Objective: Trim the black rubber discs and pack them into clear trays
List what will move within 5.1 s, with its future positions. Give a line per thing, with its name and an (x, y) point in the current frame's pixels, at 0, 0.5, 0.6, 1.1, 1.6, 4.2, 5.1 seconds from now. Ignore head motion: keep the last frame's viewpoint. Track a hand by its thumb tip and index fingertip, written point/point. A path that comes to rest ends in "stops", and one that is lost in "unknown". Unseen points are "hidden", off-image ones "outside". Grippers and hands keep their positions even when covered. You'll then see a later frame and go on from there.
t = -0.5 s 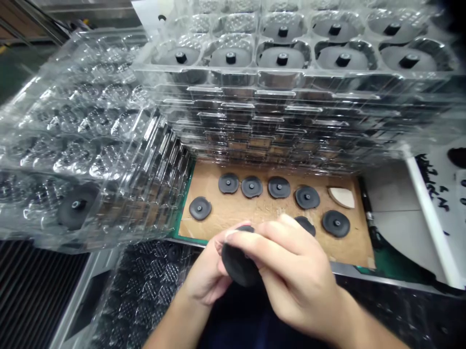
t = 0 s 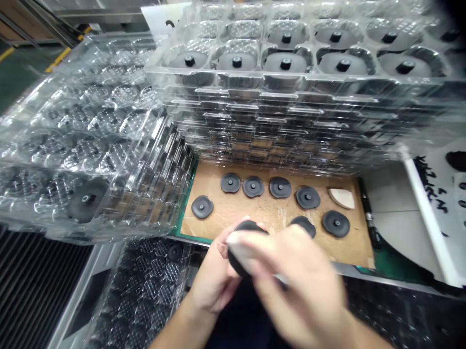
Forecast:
black rubber disc: (246, 248) (237, 236) (239, 239) (268, 247) (283, 260) (48, 194) (48, 194)
white wedge-shaped pad: (240, 248) (271, 244) (280, 219) (259, 221) (259, 221) (259, 221) (256, 219)
left hand: (250, 258)/(244, 219) (245, 250)/(234, 213) (242, 248)/(234, 213) (284, 283)/(253, 224) (306, 299)/(265, 222) (219, 283)/(224, 250) (205, 225)/(216, 208)
right hand: (270, 265)/(248, 243) (280, 243)/(265, 238) (284, 220)/(273, 214) (286, 235)/(274, 226) (316, 278)/(310, 262) unknown

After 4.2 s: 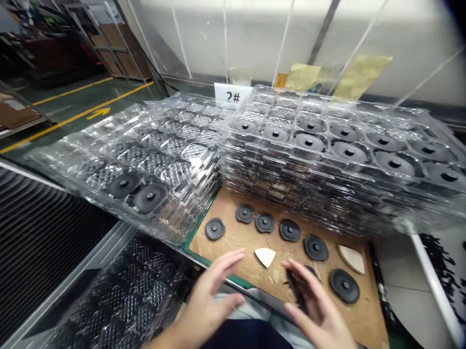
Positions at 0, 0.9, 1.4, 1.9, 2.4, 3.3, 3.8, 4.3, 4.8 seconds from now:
black rubber disc: hidden (237, 242) (241, 239) (245, 243) (249, 245) (262, 268) (259, 282) (252, 258) (253, 258)
white wedge-shaped pad: (265, 257) (264, 252) (261, 239) (259, 248) (285, 270) (279, 272) (271, 276) (266, 278) (255, 265)
left hand: (233, 294)/(241, 265) (225, 241)/(234, 229) (240, 246)/(232, 226) (247, 251)/(239, 229) (245, 251)/(240, 228) (254, 278)/(257, 246) (255, 278)/(263, 257) (239, 259)/(252, 243) (253, 260)/(253, 242)

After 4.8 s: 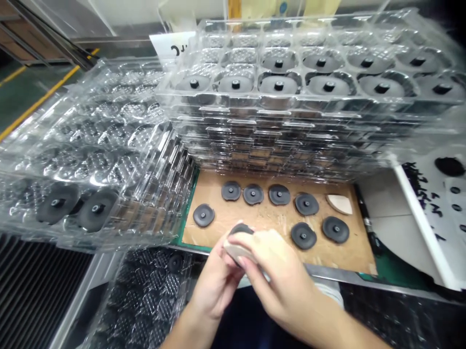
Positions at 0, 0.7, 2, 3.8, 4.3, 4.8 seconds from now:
black rubber disc: (240, 240) (250, 264) hidden (260, 260) (248, 254) (250, 259)
white wedge-shaped pad: (239, 254) hidden hidden (270, 209) (277, 217) hidden
left hand: (239, 245)/(239, 222) (251, 257)/(254, 228) unknown
right hand: (250, 254)/(230, 245) (262, 244)/(238, 248) (270, 255)/(247, 248) (283, 218)/(263, 216) (272, 232)/(258, 222) (263, 236)/(238, 241)

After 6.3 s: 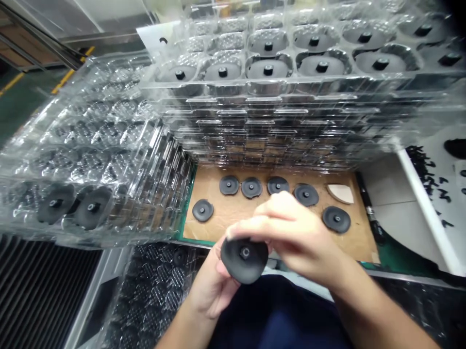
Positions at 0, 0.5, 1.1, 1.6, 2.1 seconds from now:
black rubber disc: (244, 256) (228, 252) (223, 239) (229, 248) (229, 239)
white wedge-shaped pad: hidden (266, 223) (242, 227) (226, 262) (257, 223)
left hand: (235, 262)/(247, 226) (213, 262)/(234, 227) (215, 248)/(223, 220) (230, 254)/(233, 222) (206, 246)/(226, 214)
right hand: (262, 227)/(237, 231) (265, 234)/(252, 222) (244, 233)/(233, 220) (242, 264)/(222, 257) (259, 221)/(252, 214)

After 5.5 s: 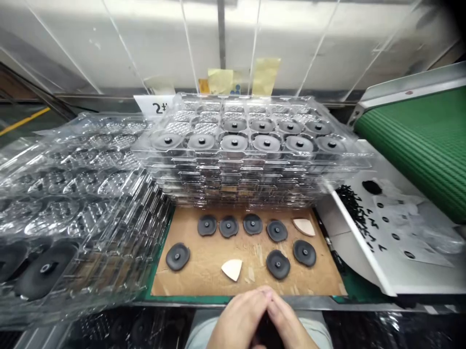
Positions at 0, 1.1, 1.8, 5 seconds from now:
black rubber disc: (267, 332) (198, 266) (206, 270) (218, 296)
white wedge-shaped pad: (232, 269) (211, 280) (232, 241) (235, 255)
left hand: outside/(276, 303) (193, 275)/(190, 253) (200, 285)/(197, 255) (204, 309)/(222, 270)
right hand: (267, 303)/(246, 300) (219, 282)/(202, 273) (233, 261)/(222, 251) (239, 264)/(230, 256)

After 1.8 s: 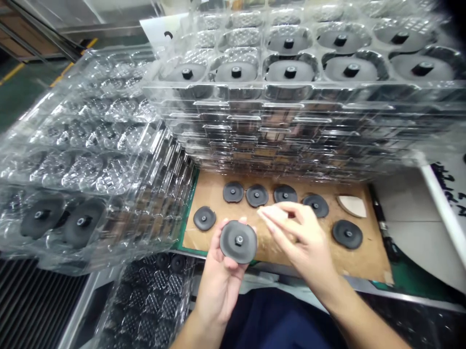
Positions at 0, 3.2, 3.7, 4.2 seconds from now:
black rubber disc: (238, 241) (254, 275) hidden hidden
white wedge-shaped pad: (271, 215) (272, 231) (252, 267) hidden
left hand: (233, 259)/(226, 224) (241, 290)/(256, 245) unknown
right hand: (270, 237)/(256, 224) (277, 242)/(264, 230) (264, 308)/(236, 295) (264, 251)/(243, 256)

